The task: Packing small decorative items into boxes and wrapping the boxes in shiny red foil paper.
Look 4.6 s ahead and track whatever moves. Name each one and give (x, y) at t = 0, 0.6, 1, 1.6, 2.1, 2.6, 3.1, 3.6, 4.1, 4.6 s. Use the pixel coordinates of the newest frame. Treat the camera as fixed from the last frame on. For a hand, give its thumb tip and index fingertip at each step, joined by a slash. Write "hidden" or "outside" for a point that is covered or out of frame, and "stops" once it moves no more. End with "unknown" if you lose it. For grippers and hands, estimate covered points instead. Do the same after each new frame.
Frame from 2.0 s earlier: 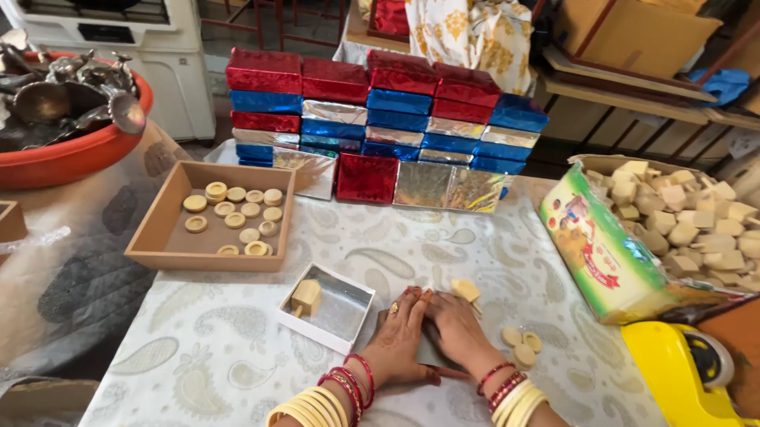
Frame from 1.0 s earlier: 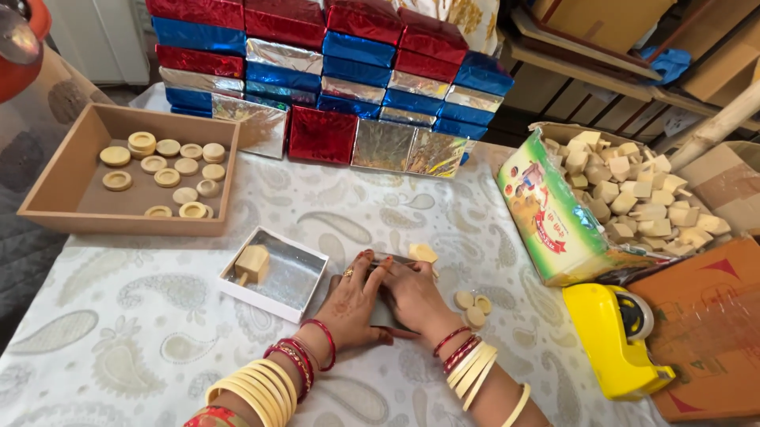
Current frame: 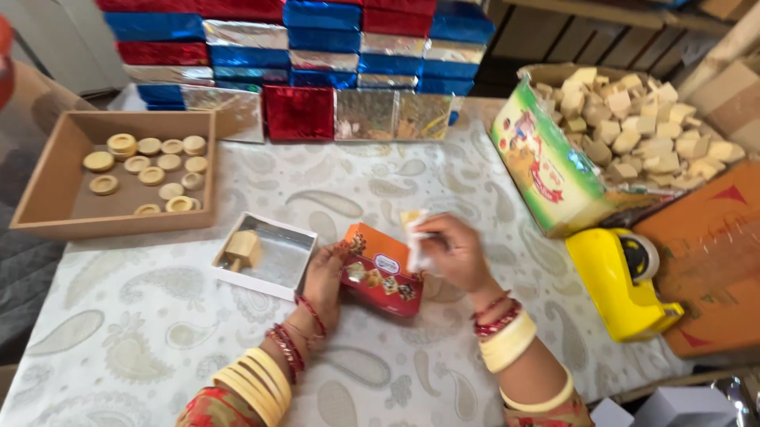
orange and red printed box lid: (382, 270) (369, 272) (374, 271) (375, 278) (377, 273) (378, 277) (389, 274) (374, 293) (367, 316) (361, 299)
white wiping cloth: (417, 244) (400, 269) (350, 291) (375, 250) (407, 285) (379, 249) (432, 267) (431, 283) (400, 318) (396, 316)
left hand: (344, 245)/(350, 243) (354, 307)/(351, 219) (353, 309)/(353, 221) (354, 301)/(352, 225) (355, 296)/(350, 225) (362, 297)/(355, 224) (362, 297)/(361, 236) (363, 284)/(348, 259) (380, 279)/(375, 265) (348, 252)/(347, 250)
right hand: (423, 241)/(421, 232) (393, 273)/(387, 262) (355, 281)/(345, 274) (380, 252)/(375, 243) (401, 289)/(394, 282) (378, 254)/(370, 240) (433, 284)/(429, 256) (419, 296)/(421, 274) (390, 332)/(393, 290) (394, 334)/(385, 308)

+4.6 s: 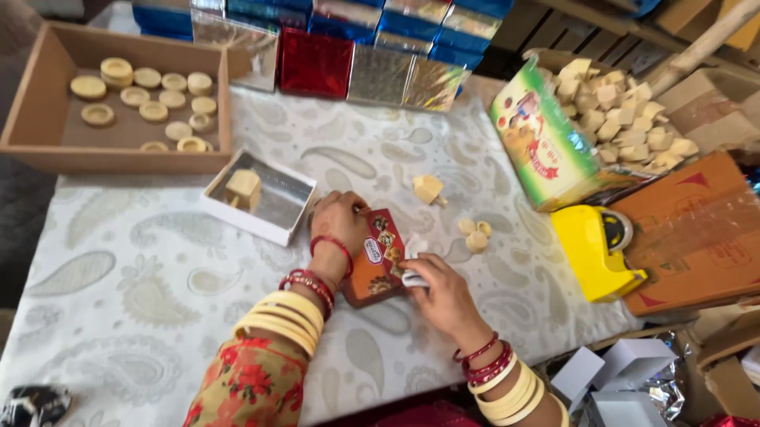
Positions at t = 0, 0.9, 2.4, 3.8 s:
orange and red printed box lid: (374, 256) (386, 223) (377, 221) (385, 215)
white wiping cloth: (413, 270) (416, 258) (395, 181) (423, 214)
left hand: (364, 210)/(363, 209) (389, 260)/(376, 202) (397, 251)/(361, 189) (387, 250)/(361, 190)
right hand: (410, 287)/(403, 263) (409, 276)/(407, 261) (391, 220)/(393, 192) (430, 185)/(433, 189)

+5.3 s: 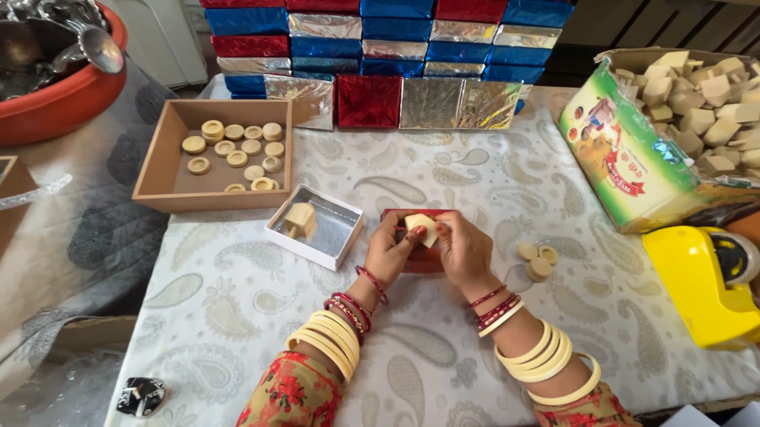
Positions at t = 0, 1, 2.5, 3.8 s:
white wiping cloth: hidden (436, 203) (457, 209) (431, 225)
wooden spinning top: (422, 229) (415, 223) (419, 213) (336, 209)
left hand: (421, 229)/(419, 216) (409, 221)/(413, 215) (413, 224)/(410, 199) (350, 213)/(332, 196)
right hand: (433, 223)/(436, 218) (441, 218)/(438, 209) (462, 213)/(456, 193) (441, 228)/(437, 218)

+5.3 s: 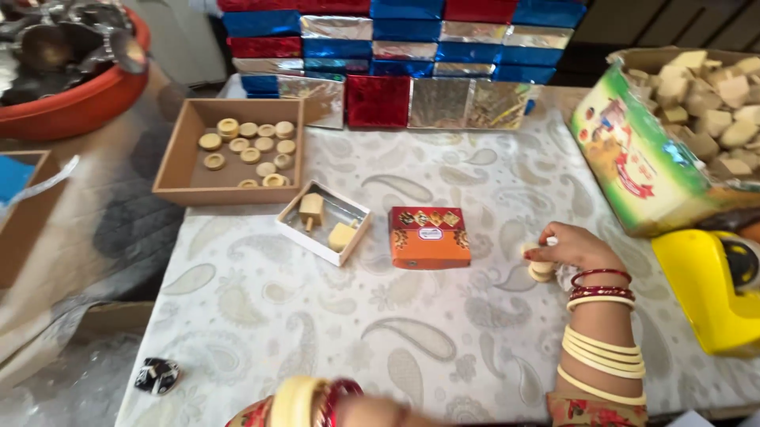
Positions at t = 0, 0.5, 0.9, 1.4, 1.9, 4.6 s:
white wiping cloth: (560, 263) (545, 265) (520, 247) (497, 222) (577, 197) (488, 182)
round wooden disc: (540, 268) (529, 273) (516, 260) (474, 209) (481, 179) (470, 180)
right hand: (528, 255)/(542, 244) (522, 269)/(532, 245) (507, 257)/(511, 233) (460, 209)/(482, 195) (597, 203)/(579, 162) (473, 196)/(476, 169)

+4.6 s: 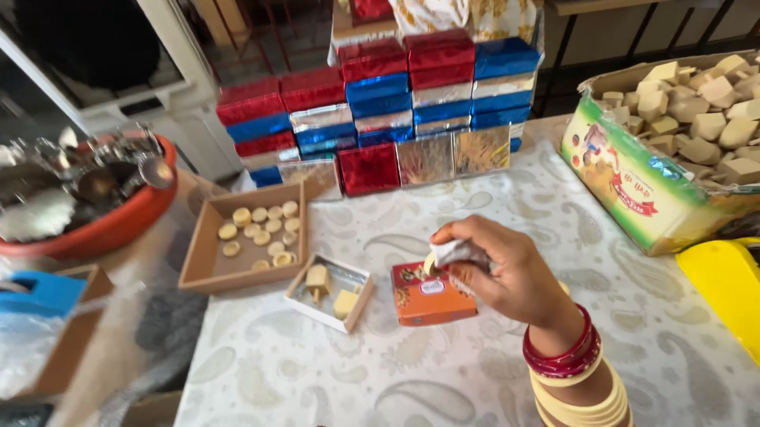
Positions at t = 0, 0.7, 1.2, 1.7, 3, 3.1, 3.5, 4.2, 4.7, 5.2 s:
white wiping cloth: (457, 253) (476, 251) (440, 249) (443, 257) (459, 238) (462, 238) (476, 239) (437, 242) (464, 244) (467, 255)
round wooden disc: (430, 261) (461, 251) hidden hidden (466, 234) (469, 235) (487, 238) (467, 243) (454, 247) (442, 245)
left hand: outside (445, 277)/(434, 249) (442, 268)/(435, 248) (452, 272)/(443, 258) (445, 276)/(435, 253) (447, 277)/(434, 255) (455, 282)/(441, 262) (438, 259)/(426, 256) (424, 254)/(429, 243) (431, 253)/(411, 247)
right hand: (447, 269)/(441, 244) (468, 262)/(454, 241) (455, 248)/(423, 220) (468, 238)/(438, 233) (459, 247)/(447, 223) (458, 249)/(443, 225) (473, 254)/(456, 227) (452, 245)/(434, 224) (484, 241)/(457, 221) (458, 249)/(439, 226)

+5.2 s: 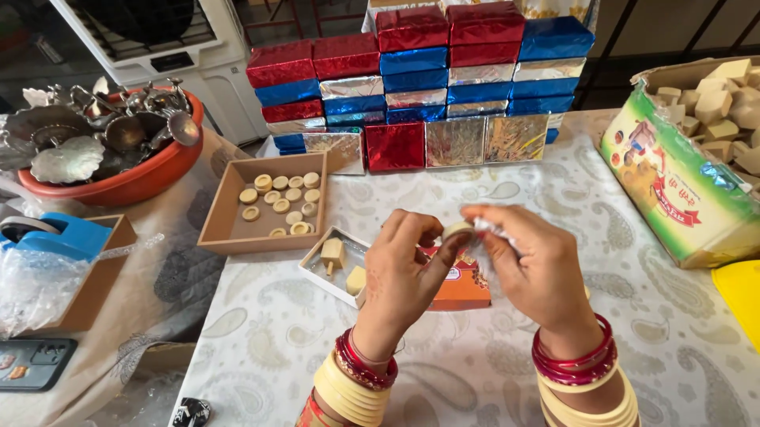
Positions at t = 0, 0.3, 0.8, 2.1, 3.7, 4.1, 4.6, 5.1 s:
white wiping cloth: (490, 243) (465, 228) (461, 220) (589, 271) hidden (520, 243) (512, 259) (495, 247)
round wooden disc: (457, 234) (441, 224) (444, 223) hidden (364, 261) stops
round wooden disc: hidden hidden hidden (539, 297) hidden (493, 247) (477, 255) (452, 239)
left hand: (454, 236)/(436, 227) (446, 230)/(438, 210) (447, 238)/(443, 206) (361, 263)/(355, 252) (554, 303)/(563, 286) (490, 261)/(492, 222) (477, 282)/(468, 232) (457, 259)/(459, 228)
right hand: (482, 236)/(468, 211) (469, 232)/(473, 217) (460, 235)/(460, 229) (622, 243)/(619, 240) unknown

